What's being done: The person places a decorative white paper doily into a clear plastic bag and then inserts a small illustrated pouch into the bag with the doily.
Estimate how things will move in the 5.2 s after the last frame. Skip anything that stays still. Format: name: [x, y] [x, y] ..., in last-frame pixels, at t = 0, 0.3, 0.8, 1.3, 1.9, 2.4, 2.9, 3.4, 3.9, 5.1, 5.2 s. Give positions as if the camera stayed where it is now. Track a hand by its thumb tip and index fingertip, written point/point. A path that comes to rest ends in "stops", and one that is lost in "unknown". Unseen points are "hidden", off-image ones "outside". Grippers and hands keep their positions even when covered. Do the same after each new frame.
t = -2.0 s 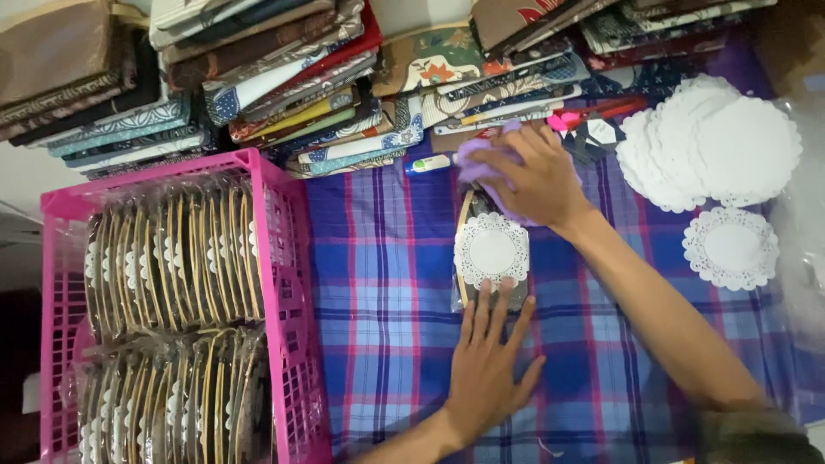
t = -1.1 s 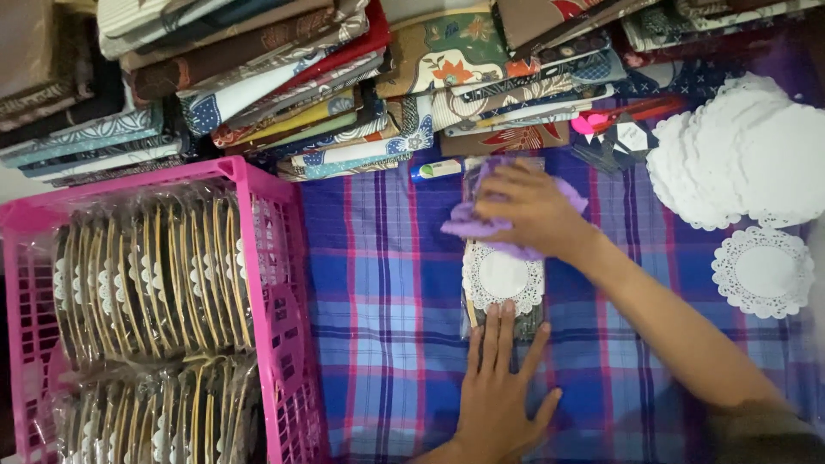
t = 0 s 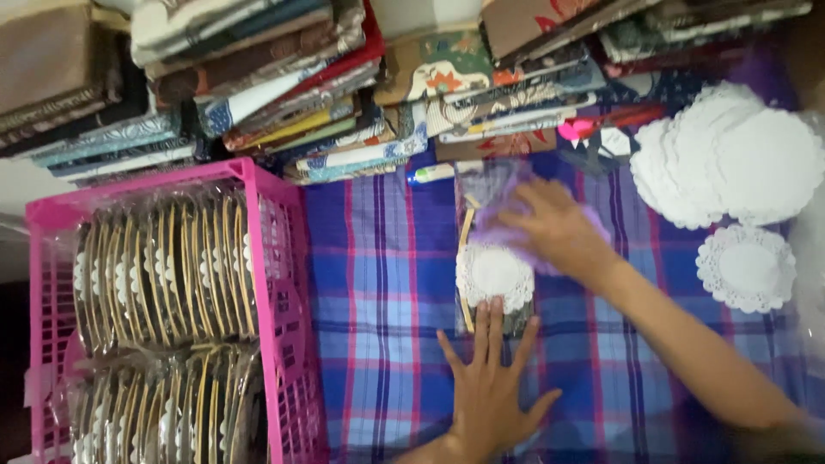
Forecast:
purple cloth: [535, 229] [551, 216] [564, 228] [602, 210] [575, 216] [505, 278] [527, 228] [570, 264] stops
black pouch with doily in clear plastic bag: [495, 264] [497, 263] [505, 266] [495, 249] [505, 252] [455, 241] [488, 275] [463, 258] [500, 238] [493, 234] [493, 240]
small dark card with white hexagon label: [615, 142] [615, 142] [615, 142] [615, 142] [615, 142] [615, 142] [615, 142] [615, 142] [615, 142] [625, 128] [610, 133]
left hand: [559, 392]/[533, 316] [560, 395]/[538, 322] [506, 288]/[446, 228] [474, 250]/[472, 228] [419, 221]/[492, 208] [438, 231]/[478, 208] [458, 241]/[479, 208] [454, 224]/[464, 195] [456, 235]/[443, 204] [464, 285]/[478, 234] [467, 283]/[477, 231]
right hand: [510, 227]/[483, 217] [511, 191]/[522, 173] [510, 192]/[522, 175] [559, 152]/[579, 148] [537, 186]/[546, 163] [457, 335]/[439, 312] [491, 226]/[487, 209] [521, 246]/[514, 199] [526, 211]/[524, 156] [625, 146]/[635, 126] [605, 150]/[611, 130]

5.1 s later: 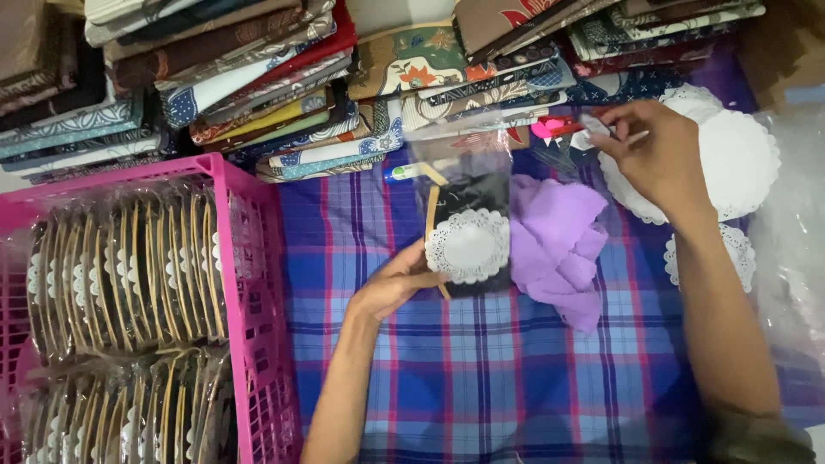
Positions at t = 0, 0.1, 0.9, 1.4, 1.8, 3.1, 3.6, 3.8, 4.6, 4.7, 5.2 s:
black pouch with doily in clear plastic bag: [469, 232] [469, 238] [451, 195] [400, 202] [405, 213] [436, 217] [451, 220] [452, 221] [445, 223] stops
small dark card with white hexagon label: [594, 126] [580, 131] [539, 146] [550, 155] [541, 202] [513, 233] [511, 229] [518, 219] [502, 228] [498, 227] [461, 227]
left hand: [441, 284]/[454, 233] [444, 282]/[453, 229] [352, 220]/[398, 200] [384, 214]/[380, 221] [394, 222]/[393, 199] [439, 237]/[412, 206] [459, 242]/[436, 215] [465, 247]/[437, 221] [449, 237]/[431, 211] [451, 240]/[432, 214] [452, 237]/[424, 212]
right hand: [594, 143]/[604, 124] [575, 147]/[581, 128] [526, 159]/[531, 148] [530, 177]/[544, 156] [541, 215]/[544, 187] [515, 241]/[531, 221] [521, 239]/[524, 223] [520, 229]/[534, 224] [517, 241]/[543, 223] [507, 244]/[523, 227] [499, 249]/[495, 235]

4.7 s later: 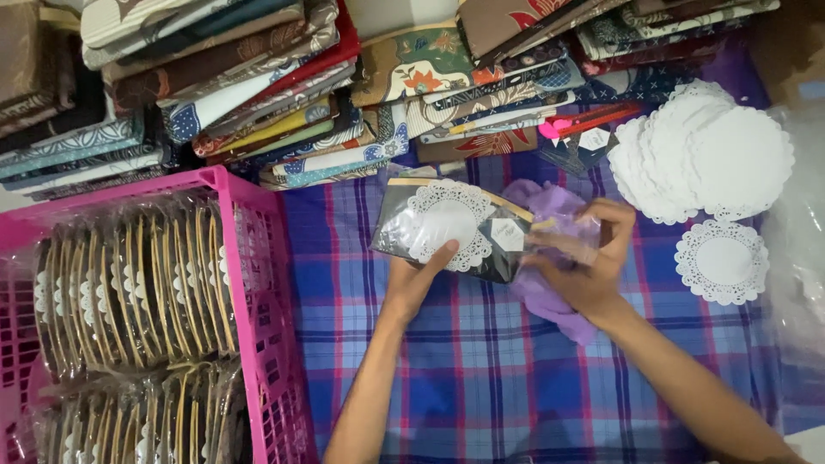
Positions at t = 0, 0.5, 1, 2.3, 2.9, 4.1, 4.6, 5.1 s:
black pouch with doily in clear plastic bag: [454, 228] [450, 229] [453, 233] [457, 234] [462, 232] [431, 210] [451, 201] [470, 264]
small dark card with white hexagon label: [508, 233] [471, 234] [466, 231] [463, 233] [463, 233] [424, 211] [442, 203] [471, 270]
left hand: [460, 247]/[440, 219] [461, 244]/[432, 217] [462, 250]/[437, 218] [466, 253]/[446, 220] [469, 253]/[452, 220] [414, 223]/[416, 214] [479, 273]/[449, 215] [415, 222]/[445, 202]
right hand: [518, 251]/[535, 234] [509, 257]/[505, 241] [511, 264]/[494, 243] [516, 261]/[489, 256] [525, 265]/[488, 251] [574, 224]/[549, 210] [533, 164]/[522, 173] [506, 187]/[511, 191]

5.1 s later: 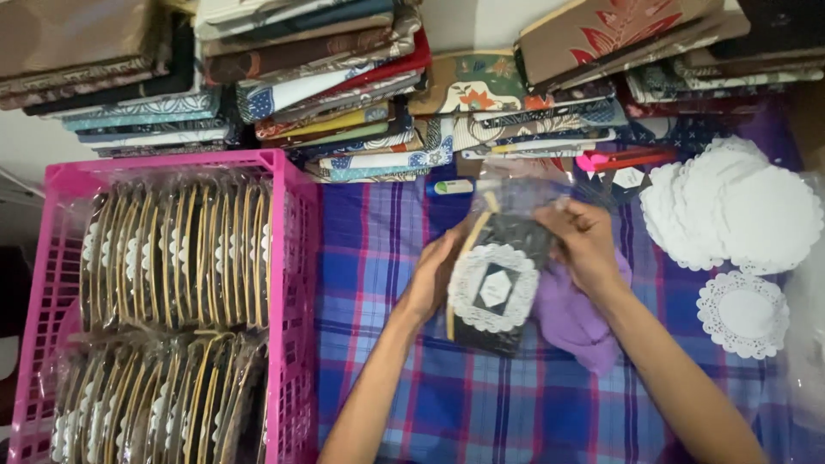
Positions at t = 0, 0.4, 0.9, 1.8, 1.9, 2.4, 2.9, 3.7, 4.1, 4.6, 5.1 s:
purple cloth: [577, 307] [577, 307] [577, 307] [577, 307] [577, 307] [577, 307] [577, 307] [577, 307] [576, 278] [603, 324] [502, 332]
black pouch with doily in clear plastic bag: [496, 281] [497, 291] [494, 290] [497, 293] [496, 293] [497, 294] [494, 293] [483, 292] [481, 289] [499, 290] [490, 283]
small dark card with white hexagon label: [496, 287] [497, 303] [497, 301] [501, 303] [501, 304] [499, 301] [496, 306] [484, 302] [480, 300] hidden hidden
left hand: [452, 233]/[480, 220] [477, 252]/[487, 246] [474, 253]/[481, 241] [484, 256]/[485, 229] [485, 258]/[487, 233] [487, 258]/[488, 230] [471, 245]/[480, 229] [452, 231]/[398, 190] [452, 227]/[412, 188] [559, 364]/[525, 318] [548, 392]/[523, 348]
right hand: [539, 213]/[543, 218] [497, 272]/[500, 214] [481, 276]/[489, 216] [488, 262]/[498, 220] [489, 261]/[496, 221] [486, 261]/[494, 229] [515, 237]/[520, 197] [512, 234]/[522, 183] [541, 301]/[536, 238] [600, 329]/[572, 297] [482, 328]/[450, 316]

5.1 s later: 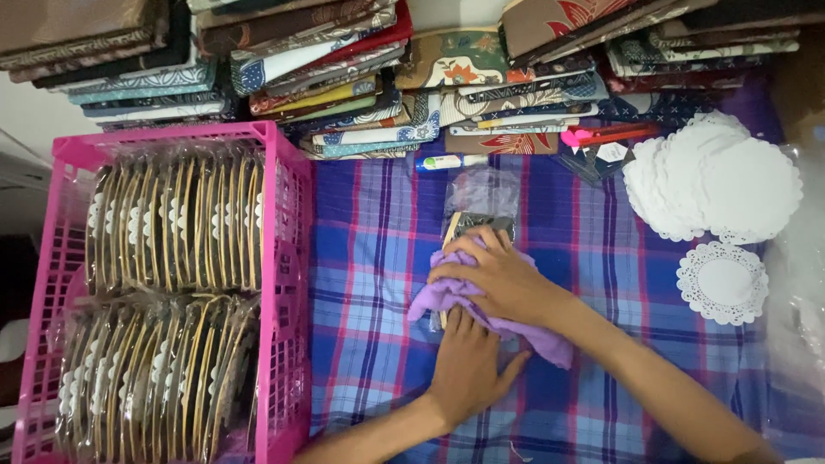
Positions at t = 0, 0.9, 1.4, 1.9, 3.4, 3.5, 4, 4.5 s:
purple cloth: [483, 296] [577, 233] [610, 234] stops
black pouch with doily in clear plastic bag: [474, 251] [472, 264] [480, 270] [503, 267] [488, 249] [496, 250] stops
small dark card with white hexagon label: hidden [470, 278] [477, 278] [502, 279] [488, 257] [494, 257] [497, 261] hidden
left hand: [527, 354]/[505, 314] [526, 357]/[507, 290] [460, 240]/[390, 200] [466, 209]/[442, 157] [456, 203]/[452, 184] [460, 204]/[454, 181] [460, 207]/[466, 173] [454, 210]/[448, 164]
right hand: [466, 295]/[434, 282] [552, 210]/[539, 187] [504, 209]/[524, 163] [541, 199]/[553, 158] [508, 219]/[527, 189] [509, 215]/[527, 183] [503, 217]/[514, 183] [472, 248]/[477, 203]

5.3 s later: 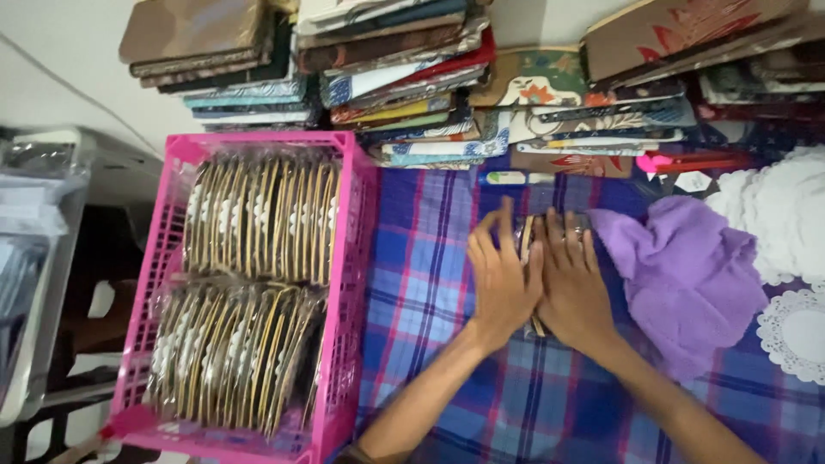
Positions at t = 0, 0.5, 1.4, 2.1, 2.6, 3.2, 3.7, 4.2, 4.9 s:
black pouch with doily in clear plastic bag: [554, 273] [502, 273] [243, 372] [280, 349] [281, 340] [264, 344] hidden hidden hidden
left hand: [539, 244]/[511, 199] [485, 263]/[460, 226] [243, 381]/[213, 349] [272, 328]/[261, 308] [319, 343]/[267, 281] [260, 349]/[239, 277] [552, 245]/[562, 215] [510, 222]/[512, 194] [464, 221]/[475, 261]
right hand: [537, 279]/[536, 221] [584, 236]/[588, 205] [548, 250]/[541, 240] [542, 255]/[532, 247] [540, 258]/[528, 251] [538, 261]/[526, 255] [570, 268]/[563, 260] outside outside

